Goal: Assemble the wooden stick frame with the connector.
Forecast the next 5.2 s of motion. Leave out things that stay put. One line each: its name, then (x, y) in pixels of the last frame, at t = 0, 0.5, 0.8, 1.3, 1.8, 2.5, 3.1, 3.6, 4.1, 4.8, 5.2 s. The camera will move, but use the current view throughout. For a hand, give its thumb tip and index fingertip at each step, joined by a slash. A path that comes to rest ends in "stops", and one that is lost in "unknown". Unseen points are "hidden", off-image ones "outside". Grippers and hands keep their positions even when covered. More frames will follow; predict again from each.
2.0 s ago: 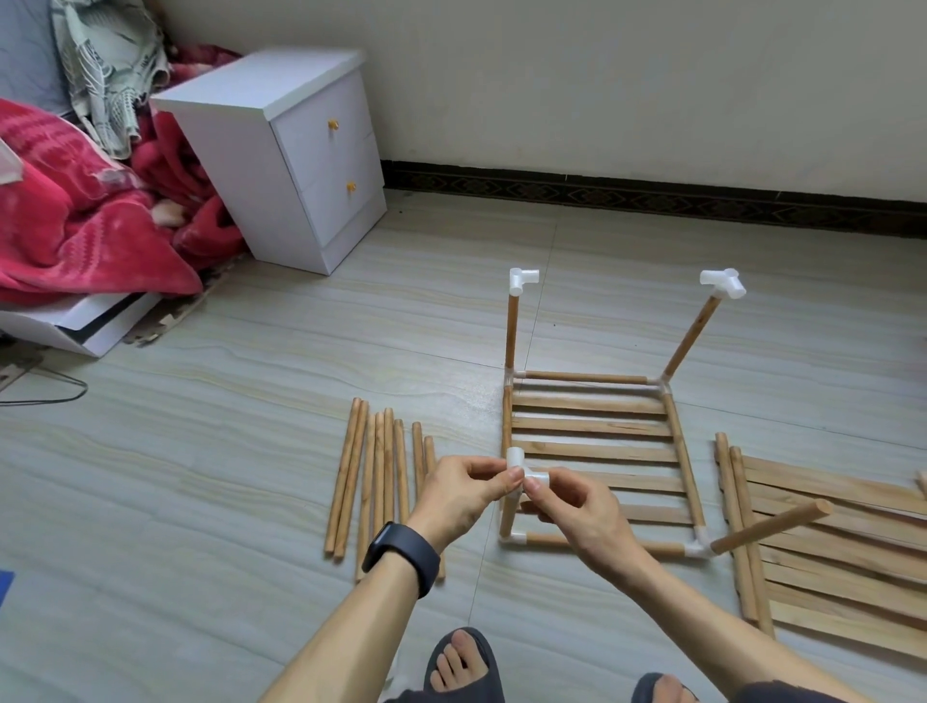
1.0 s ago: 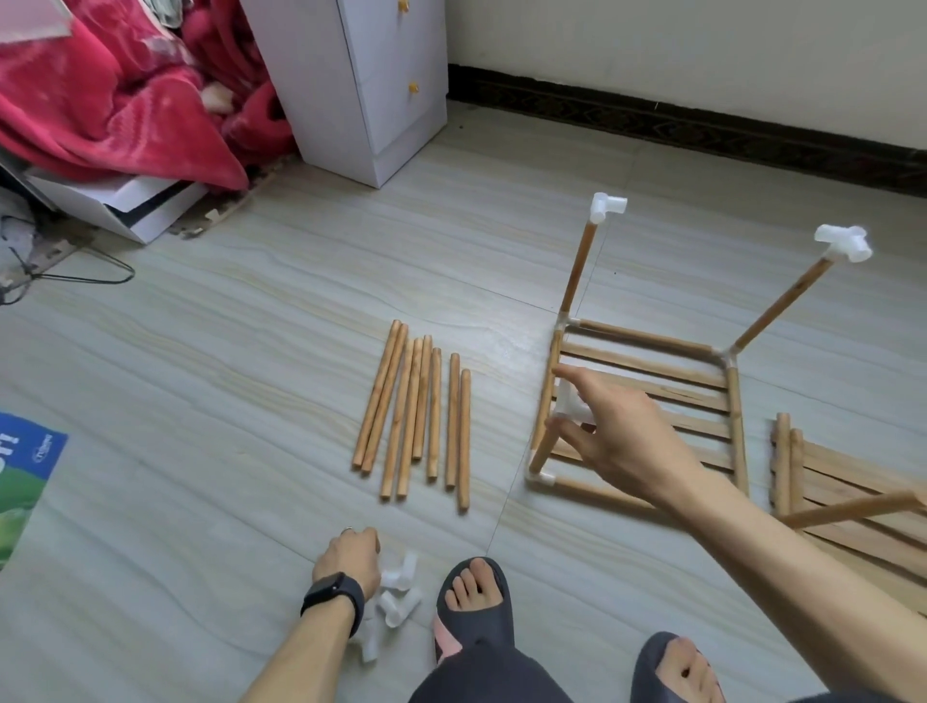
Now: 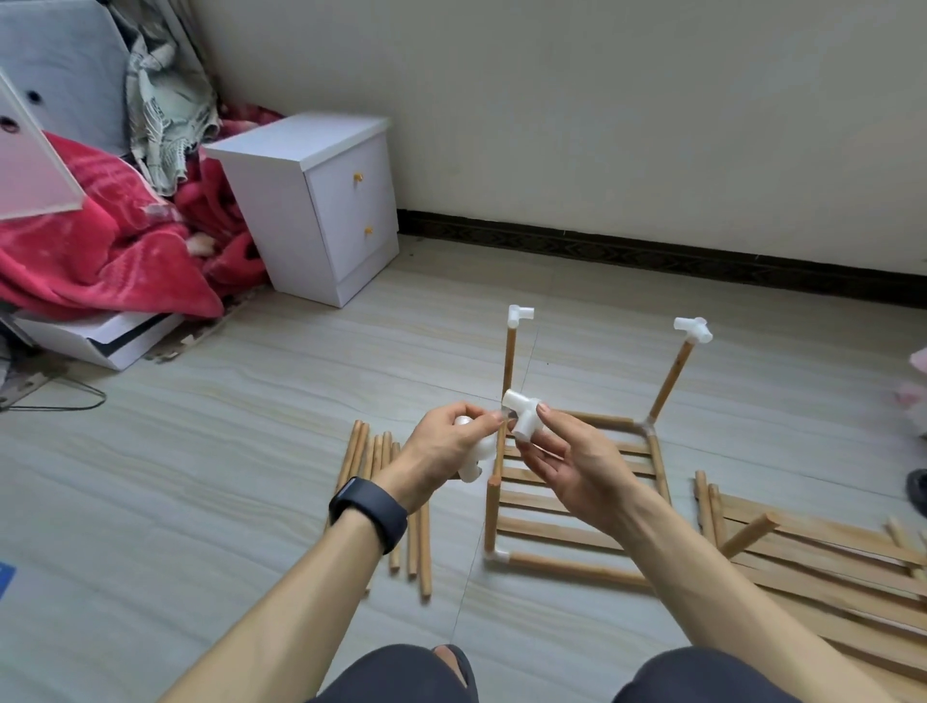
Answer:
white plastic corner connector: (521, 413) (513, 416) (502, 440) (501, 451) (499, 466) (560, 443) stops
white plastic corner connector: (468, 452) (465, 436) (468, 441) (465, 483) (470, 507) (644, 406) (773, 430) (735, 469) (771, 513) (763, 535) (748, 535)
left hand: (502, 408)/(498, 421) (490, 406)/(486, 422) (495, 413)/(488, 425) (502, 442)/(498, 453) (500, 464)/(491, 476) (633, 337)/(632, 380) (746, 447)/(755, 417) (709, 482)/(712, 431) (757, 516)/(756, 469) (747, 520)/(733, 497) (750, 519)/(726, 494)
right hand: (537, 407)/(517, 411) (508, 439)/(520, 432) (511, 422)/(503, 429) (507, 462)/(513, 462) (504, 478)/(510, 483) (651, 405)/(631, 410) (735, 463)/(744, 451) (715, 531)/(707, 518) (771, 499)/(766, 502) (750, 530)/(744, 518) (753, 531)/(749, 539)

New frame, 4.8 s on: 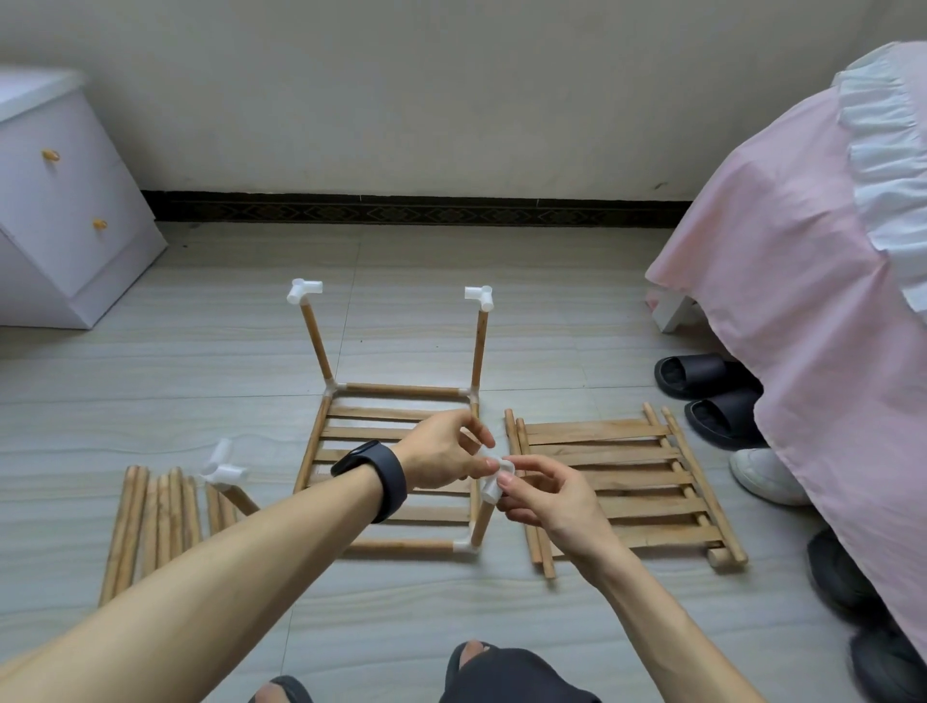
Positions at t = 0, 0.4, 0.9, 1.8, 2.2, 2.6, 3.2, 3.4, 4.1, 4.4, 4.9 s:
wooden rack frame with slatted base: (380, 432) (380, 432) (380, 432) (390, 463) (372, 466) (374, 465) (366, 446) stops
white plastic corner connector: (222, 465) (222, 465) (222, 465) (222, 465) (241, 521) (253, 501) (253, 488) stops
white plastic corner connector: (497, 480) (491, 481) (493, 480) (489, 463) (503, 443) (501, 444) (505, 437) stops
round wooden stick: (119, 533) (119, 533) (119, 533) (119, 533) (119, 533) (119, 533) (119, 533) (119, 533) (91, 543) (103, 415) (400, 447)
left hand: (499, 463)/(490, 444) (504, 460)/(489, 441) (485, 477)/(489, 464) (222, 443)/(216, 438) (240, 468)/(292, 506) (239, 455)/(283, 485) (162, 604)/(141, 600) (134, 615)/(108, 612) (92, 632)/(90, 634) (57, 509)/(58, 504) (239, 430)/(232, 421)
right hand: (498, 473)/(498, 461) (506, 471)/(506, 478) (489, 483)/(483, 483) (506, 458)/(490, 487) (520, 431)/(498, 450) (518, 433)/(497, 453) (194, 503)/(204, 461) (211, 493)/(215, 483) (215, 511)/(209, 497) (146, 444)/(211, 424) (407, 426)/(381, 439)

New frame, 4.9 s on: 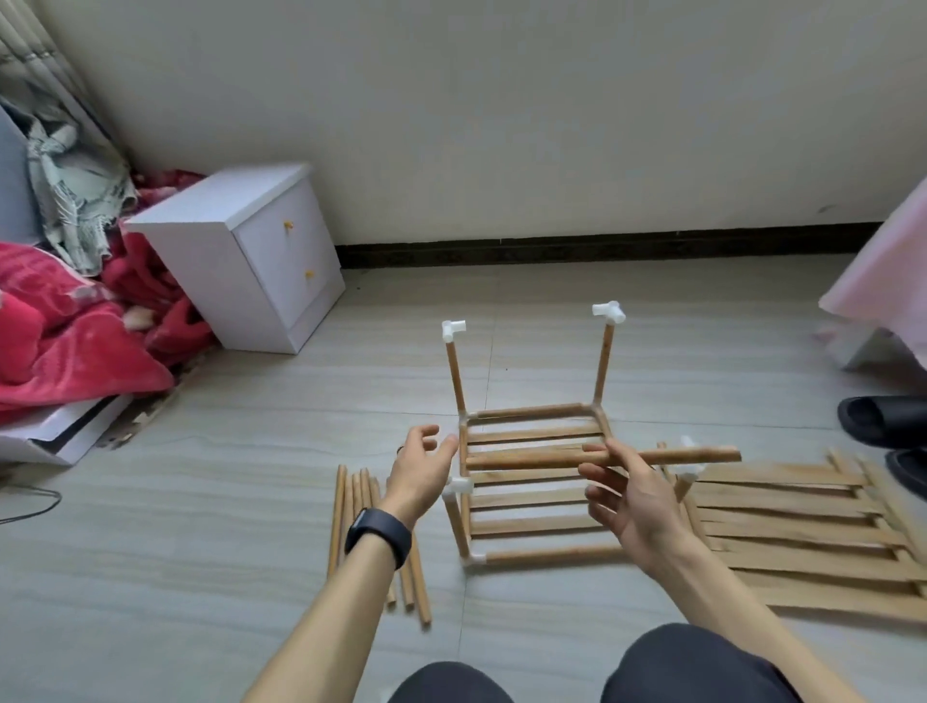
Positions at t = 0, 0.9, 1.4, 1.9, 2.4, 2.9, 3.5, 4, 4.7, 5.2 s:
wooden rack frame with slatted base: (536, 484) (536, 468) (541, 469) (587, 463) (559, 447) (551, 446) (542, 448) (544, 450) (547, 443) (550, 444)
round wooden stick: (601, 457) (591, 476) (566, 485) (592, 472) (531, 484) (525, 477) (526, 476) (523, 478) (522, 474) (530, 476)
left hand: (455, 433)/(444, 426) (442, 451)/(459, 477) (448, 453)/(463, 475) (586, 444)/(584, 418) (669, 467)/(649, 474) (666, 453)/(641, 461) (664, 452)/(639, 461) (659, 457)/(633, 464) (657, 455)/(630, 463) (666, 468)/(635, 471)
right hand: (603, 440)/(579, 450) (604, 461)/(578, 469) (579, 470)/(563, 491) (689, 448)/(709, 447) (696, 448)/(665, 468) (702, 442)/(666, 451) (696, 438)/(675, 447) (696, 439)/(666, 443) (689, 441)/(667, 434) (682, 447)/(656, 462)

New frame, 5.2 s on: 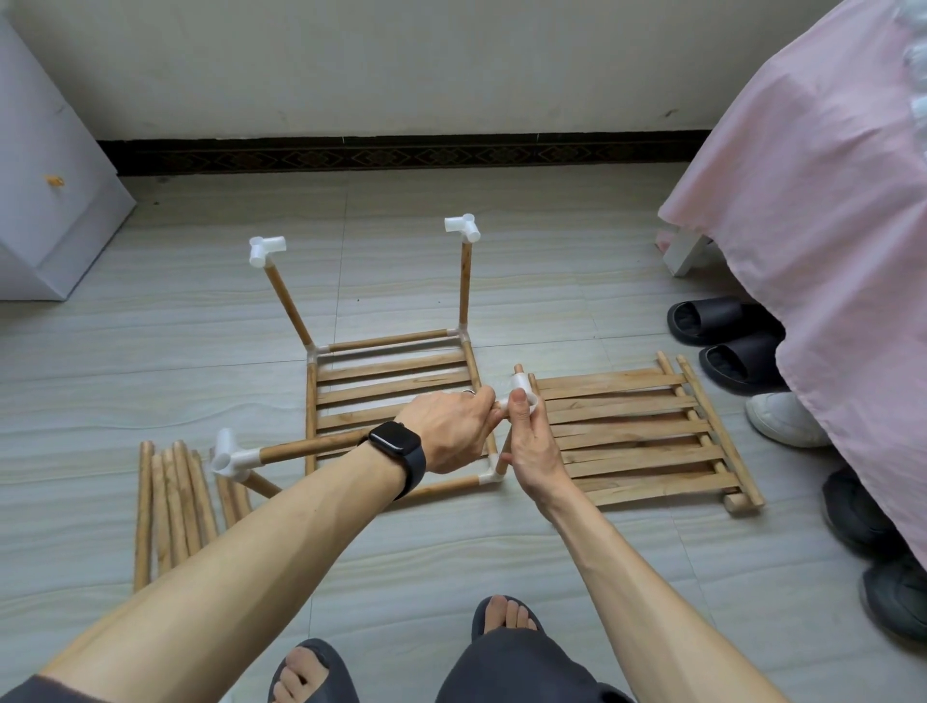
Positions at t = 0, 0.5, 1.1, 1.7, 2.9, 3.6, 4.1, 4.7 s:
wooden rack frame with slatted base: (384, 394) (387, 435) (379, 414) (372, 410) (406, 436) (387, 425) (389, 416) (382, 415)
white plastic corner connector: (232, 457) (232, 457) (246, 453) (336, 482) (451, 227) stops
white plastic corner connector: (520, 391) (519, 395) (514, 402) (252, 258) stops
round wooden stick: (359, 436) (389, 421) (390, 428) (442, 410) (353, 238) stops
left hand: (504, 408)/(474, 415) (156, 380)/(192, 393) (230, 403)/(270, 414) (302, 443)/(311, 450) (363, 448)/(373, 406) (257, 429)/(282, 420) (255, 426)/(286, 469) (203, 436)/(234, 432)
right hand: (519, 384)/(494, 403) (530, 360)/(506, 382) (508, 353)/(484, 383) (381, 438)/(396, 433) (488, 392)/(477, 397) (509, 392)/(499, 397) (508, 379)/(501, 400) (485, 377)/(519, 361)

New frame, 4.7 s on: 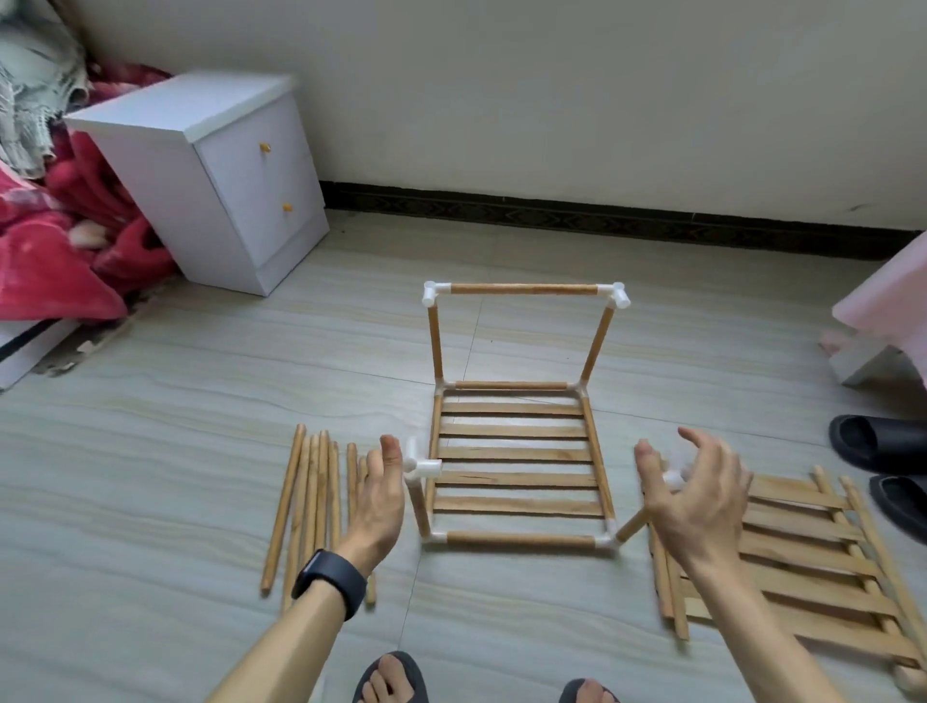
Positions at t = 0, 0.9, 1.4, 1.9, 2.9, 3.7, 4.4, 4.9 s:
wooden rack frame with slatted base: (516, 455) (516, 455) (516, 455) (516, 455) (517, 457) (517, 447) (517, 426) (515, 426)
round wooden stick: (284, 507) (284, 490) (304, 420) (577, 433) (573, 496) (554, 467) (508, 475) (499, 466)
left hand: (389, 434)/(394, 436) (267, 566)/(261, 560) (289, 497)/(292, 494) (420, 440)/(418, 410) (426, 443)/(428, 473) (421, 431)/(429, 446) (664, 474)/(639, 466) (653, 456)/(632, 458)
right hand: (641, 445)/(673, 437) (405, 495)/(400, 486) (362, 487)/(388, 446) (544, 420)/(518, 430) (554, 480)/(546, 495) (619, 526)/(590, 547) (665, 437)/(632, 456) (686, 436)/(655, 462)

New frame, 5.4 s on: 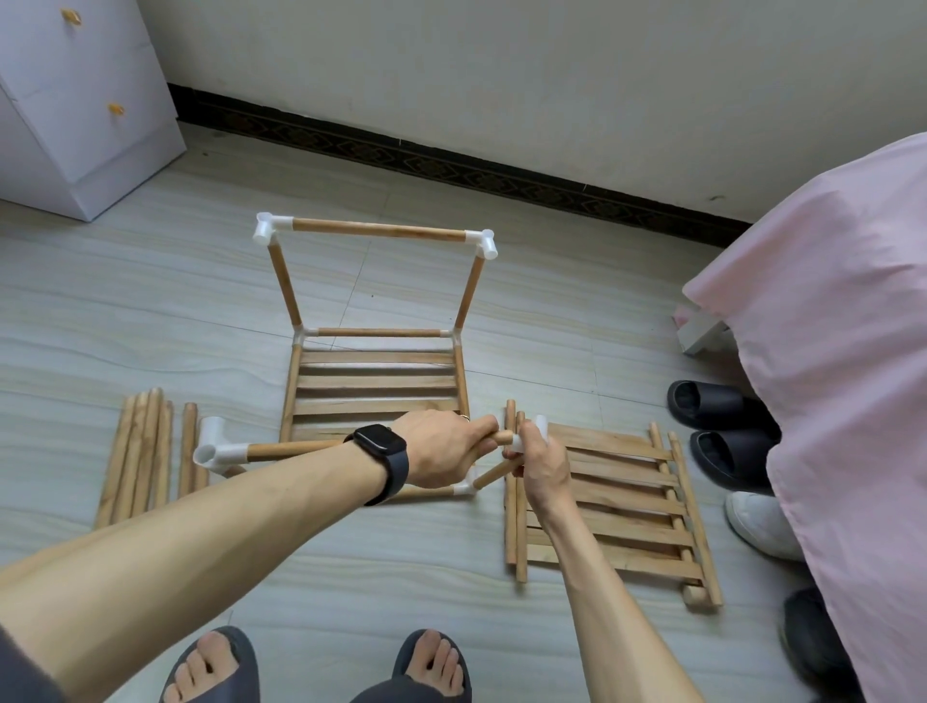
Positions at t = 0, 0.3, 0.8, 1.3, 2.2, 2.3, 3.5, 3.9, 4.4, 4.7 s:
round wooden stick: (340, 445) (337, 446) (334, 443) (382, 444) (377, 419) (376, 416) (374, 411) (390, 421) (339, 418) (341, 420)
left hand: (492, 437)/(474, 437) (494, 440)/(479, 441) (488, 444)/(466, 443) (236, 401)/(218, 381) (228, 383)/(237, 433) (228, 374)/(236, 424) (268, 361)/(271, 349) (389, 419)/(389, 403) (479, 434)/(493, 411) (480, 435)/(487, 417)
right hand: (521, 425)/(504, 452) (518, 426)/(510, 449) (498, 426)/(486, 448) (498, 418)/(497, 449) (487, 398)/(477, 413) (490, 403)/(478, 417) (476, 376)/(496, 360) (516, 428)/(502, 417) (564, 571)/(559, 587) (573, 543)/(568, 558)

